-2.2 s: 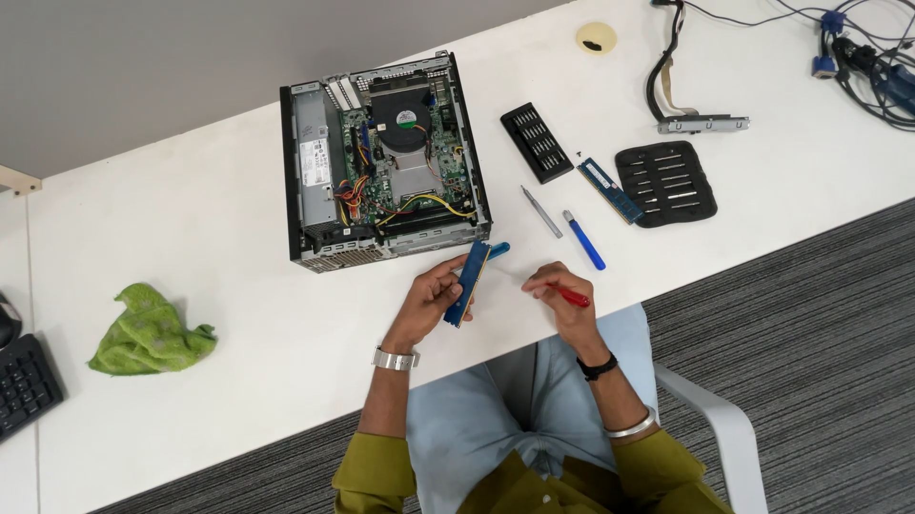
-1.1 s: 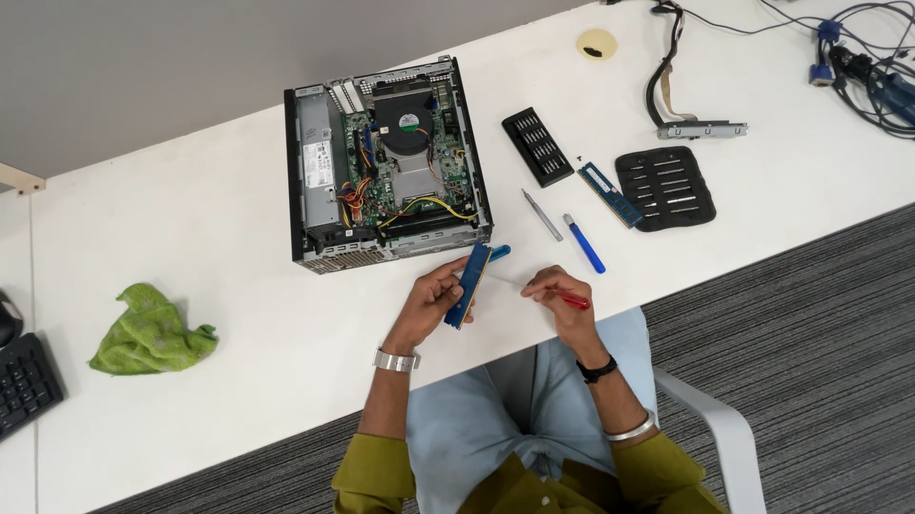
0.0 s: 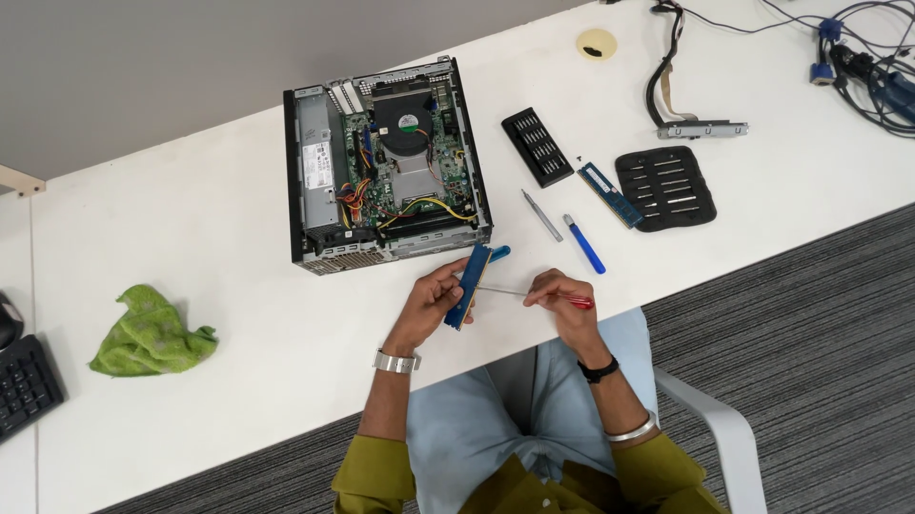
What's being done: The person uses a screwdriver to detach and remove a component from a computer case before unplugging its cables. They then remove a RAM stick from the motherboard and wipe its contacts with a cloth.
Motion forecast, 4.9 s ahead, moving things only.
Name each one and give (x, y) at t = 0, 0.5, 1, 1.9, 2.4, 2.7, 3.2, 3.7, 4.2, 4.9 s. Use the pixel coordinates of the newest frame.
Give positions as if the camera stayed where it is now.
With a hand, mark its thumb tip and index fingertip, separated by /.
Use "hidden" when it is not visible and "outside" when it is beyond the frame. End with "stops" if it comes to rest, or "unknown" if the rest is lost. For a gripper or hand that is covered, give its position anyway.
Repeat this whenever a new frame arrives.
blue RAM stick: (467, 286) (466, 282) (463, 282) (433, 282) (413, 304) (421, 303) (423, 298) (460, 302) (463, 296) (468, 303)
red-handled screwdriver: (540, 296) (536, 295) (527, 311) (561, 258) (520, 240) stops
green cloth: (150, 338) (150, 338) (150, 338) (150, 338) (150, 338) (150, 338) (135, 411) (520, 306) (486, 341) (480, 300)
left hand: (463, 290)/(471, 260) (461, 285)/(469, 261) (459, 284)/(467, 264) (431, 288)/(436, 264) (411, 313)/(400, 290) (418, 303)/(393, 279) (422, 302)/(415, 287) (457, 304)/(456, 295) (459, 303)/(456, 291) (465, 306)/(465, 295)
right hand: (542, 302)/(534, 298) (531, 301)/(522, 299) (525, 313)/(517, 311) (549, 229)/(555, 257) (381, 318)/(403, 311) (182, 389)/(141, 356) (132, 431)/(120, 414) (531, 295)/(521, 274) (481, 332)/(475, 314) (477, 291)/(473, 281)

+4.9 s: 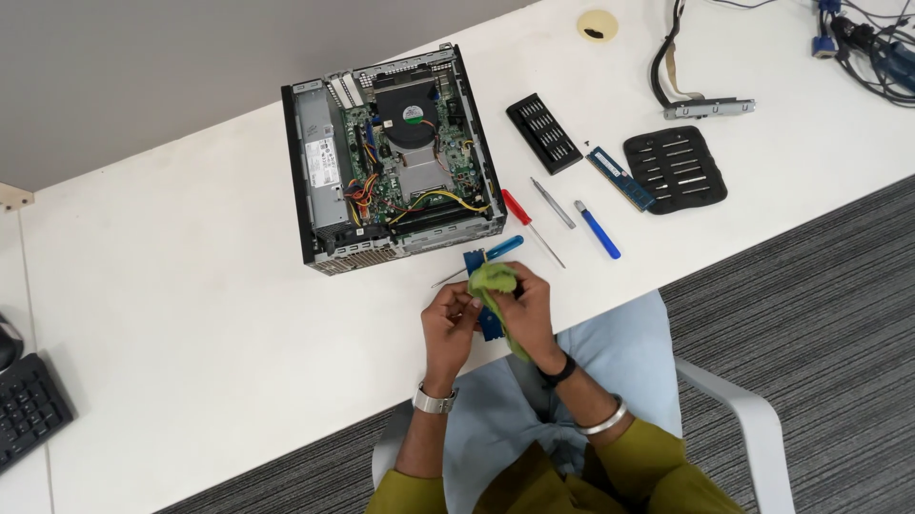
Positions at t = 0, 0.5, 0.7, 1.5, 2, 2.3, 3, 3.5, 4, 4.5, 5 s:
blue RAM stick: (483, 296) (478, 292) (489, 298) (470, 288) (467, 292) (449, 283) (474, 299) (460, 288) (472, 299) (486, 307) (477, 299)
green cloth: (495, 291) (493, 306) (497, 275) (493, 329) (480, 277) (475, 322) (501, 272) (491, 351) (529, 332) (504, 324) (487, 332)
left hand: (480, 299)/(480, 288) (470, 296)/(469, 282) (481, 299)/(481, 286) (466, 293)/(463, 281) (464, 292)/(464, 283) (445, 287)/(443, 279) (468, 298)/(469, 290) (457, 291)/(456, 282) (466, 303)/(469, 293) (474, 305)/(485, 296) (468, 297)/(464, 275)
right hand: (492, 283)/(488, 273) (490, 303)/(485, 289) (491, 262)/(487, 254) (491, 322)/(487, 313) (476, 261)/(470, 255) (474, 314)/(469, 303) (509, 269)/(511, 249) (512, 347)/(487, 334) (522, 311)/(513, 297) (500, 316)/(502, 295) (488, 332)/(496, 294)

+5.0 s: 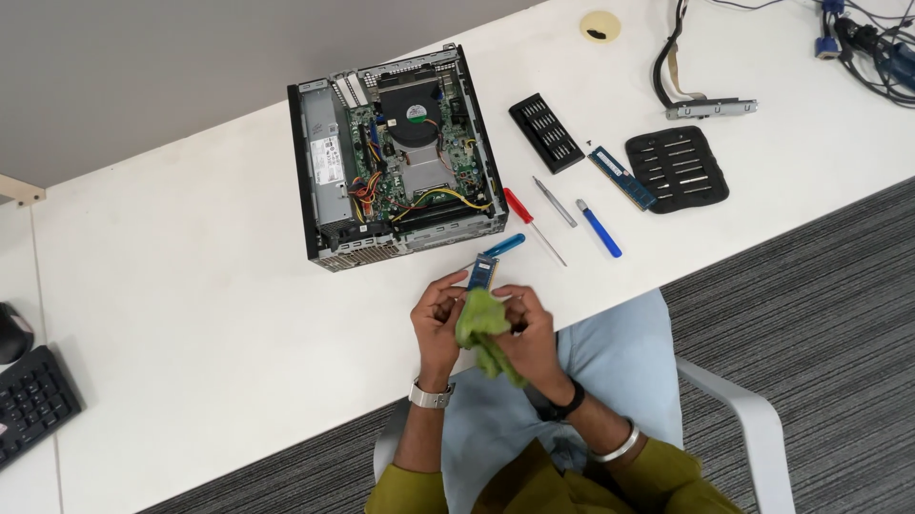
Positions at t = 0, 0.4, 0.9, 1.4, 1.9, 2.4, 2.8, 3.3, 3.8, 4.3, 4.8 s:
green cloth: (485, 330) (528, 298) (496, 369) (507, 322) (489, 367) (502, 324) (510, 310) (501, 299) (520, 303) (512, 304) (488, 357)
left hand: (466, 295)/(461, 273) (468, 297)/(468, 283) (464, 294)/(467, 283) (470, 298)/(474, 286) (467, 296)/(470, 285) (468, 297)/(471, 284) (469, 296)/(473, 285) (476, 298)/(479, 286) (479, 300)/(476, 281) stops
right hand: (485, 330)/(493, 292) (541, 276)/(533, 259) (486, 353)/(470, 334) (507, 292)/(498, 273) (488, 349)/(473, 338) (505, 299)/(492, 285) (516, 278)/(508, 266) (506, 284)/(493, 281) (530, 270)/(524, 265) (508, 281)/(510, 267) (483, 319)/(481, 313)

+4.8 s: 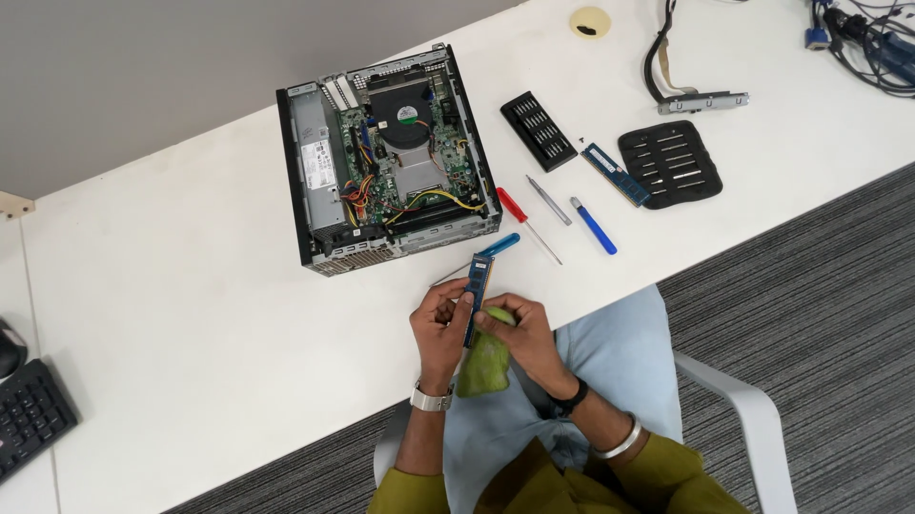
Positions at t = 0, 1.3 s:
green cloth: (486, 356) (496, 336)
right hand: (480, 317)/(477, 311) (497, 289)/(489, 293)

